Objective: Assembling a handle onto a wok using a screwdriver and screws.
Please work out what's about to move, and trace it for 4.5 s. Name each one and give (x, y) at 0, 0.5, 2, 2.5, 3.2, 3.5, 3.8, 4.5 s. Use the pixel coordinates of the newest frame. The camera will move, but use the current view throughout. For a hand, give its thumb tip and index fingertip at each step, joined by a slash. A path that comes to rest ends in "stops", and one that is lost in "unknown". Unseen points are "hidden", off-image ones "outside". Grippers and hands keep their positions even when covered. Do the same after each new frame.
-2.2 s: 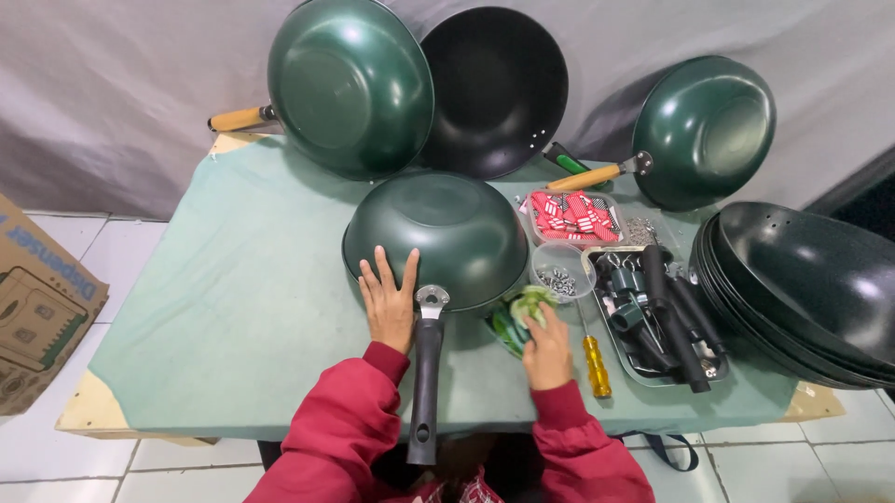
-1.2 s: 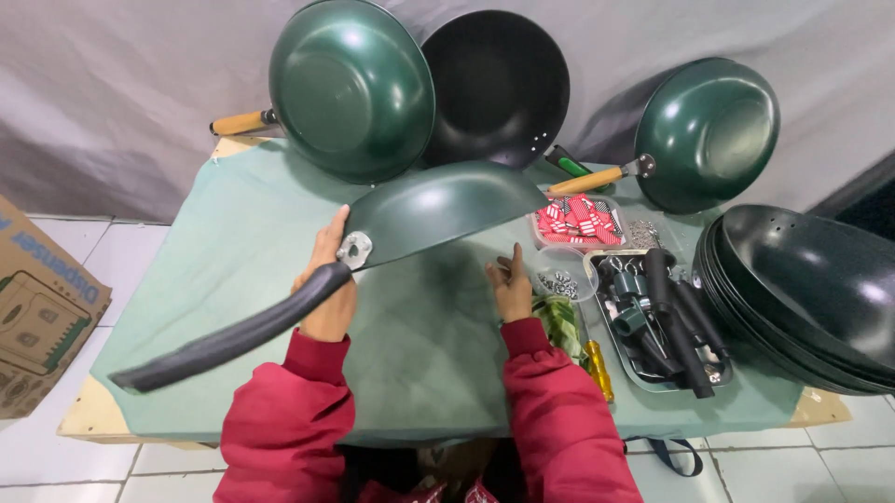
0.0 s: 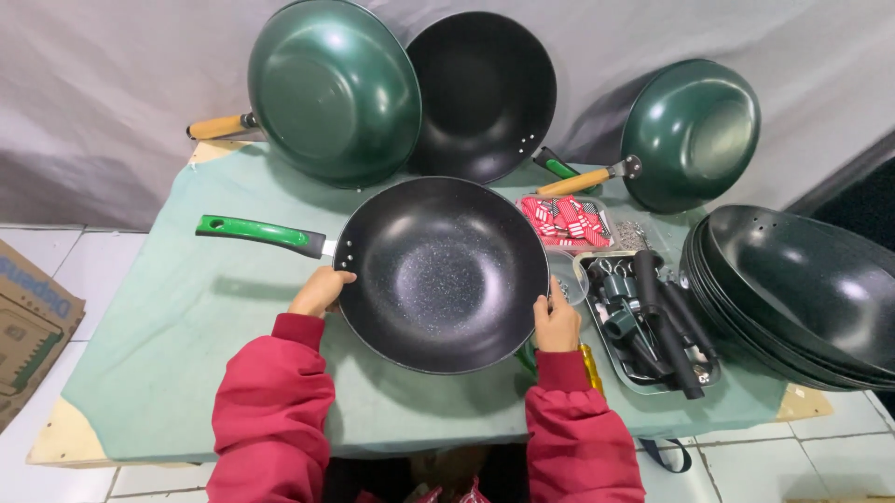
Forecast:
wok with green and black handle: (441, 274) (438, 272) (436, 273) (436, 273) (436, 273) (436, 271) (434, 255) (445, 237)
yellow-handled screwdriver: (587, 355) (587, 355) (583, 356) (589, 367) (470, 264) (473, 265) (478, 261) (464, 269)
left hand: (357, 272)/(352, 279) (355, 274)/(351, 281) (588, 361)/(581, 341) (585, 362)/(598, 335) (335, 260)/(314, 260) (359, 277)/(347, 263) (355, 279)/(345, 253) (366, 253)/(345, 235)
right hand: (541, 298)/(552, 277) (538, 286)/(546, 269) (584, 381)/(589, 355) (584, 403)/(617, 363) (478, 291)/(483, 270) (480, 295)/(483, 270) (485, 285)/(488, 260) (483, 283)/(474, 268)

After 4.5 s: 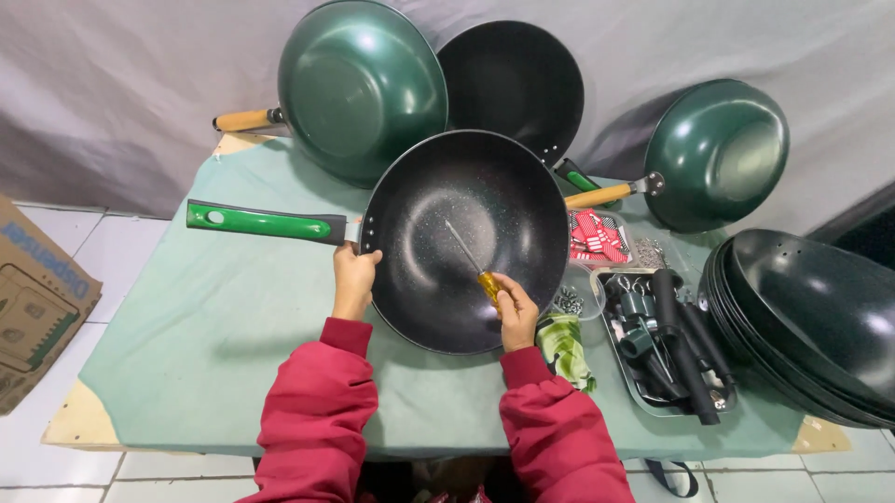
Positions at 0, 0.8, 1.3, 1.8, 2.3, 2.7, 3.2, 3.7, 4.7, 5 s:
wok with green and black handle: (464, 242) (478, 231) (481, 234) (487, 238) stops
yellow-handled screwdriver: (482, 275) (470, 271) (461, 250) (452, 256) stops
left hand: (385, 253)/(366, 233) (393, 263)/(374, 233) (390, 265)/(366, 228) (396, 271)/(368, 231) (393, 273)/(367, 235) stops
right hand: (501, 291)/(493, 275) (487, 295)/(490, 269) (495, 252)/(507, 241) (495, 257)/(501, 249) (495, 257)/(503, 249) (492, 256)/(500, 249) (495, 257)/(502, 251) (493, 259)/(500, 251) (512, 259)/(519, 234) (515, 260)/(521, 231)

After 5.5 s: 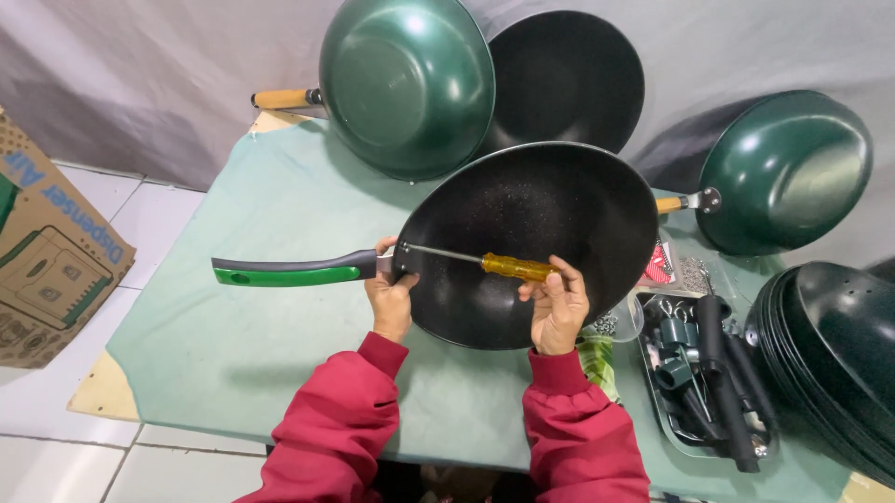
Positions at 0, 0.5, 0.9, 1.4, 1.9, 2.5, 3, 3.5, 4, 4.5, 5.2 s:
right hand: (553, 276)/(556, 258) (550, 280)/(563, 248) (551, 278)/(561, 250) (552, 276)/(562, 250) (555, 273)/(561, 251) (556, 264)/(558, 238) stops

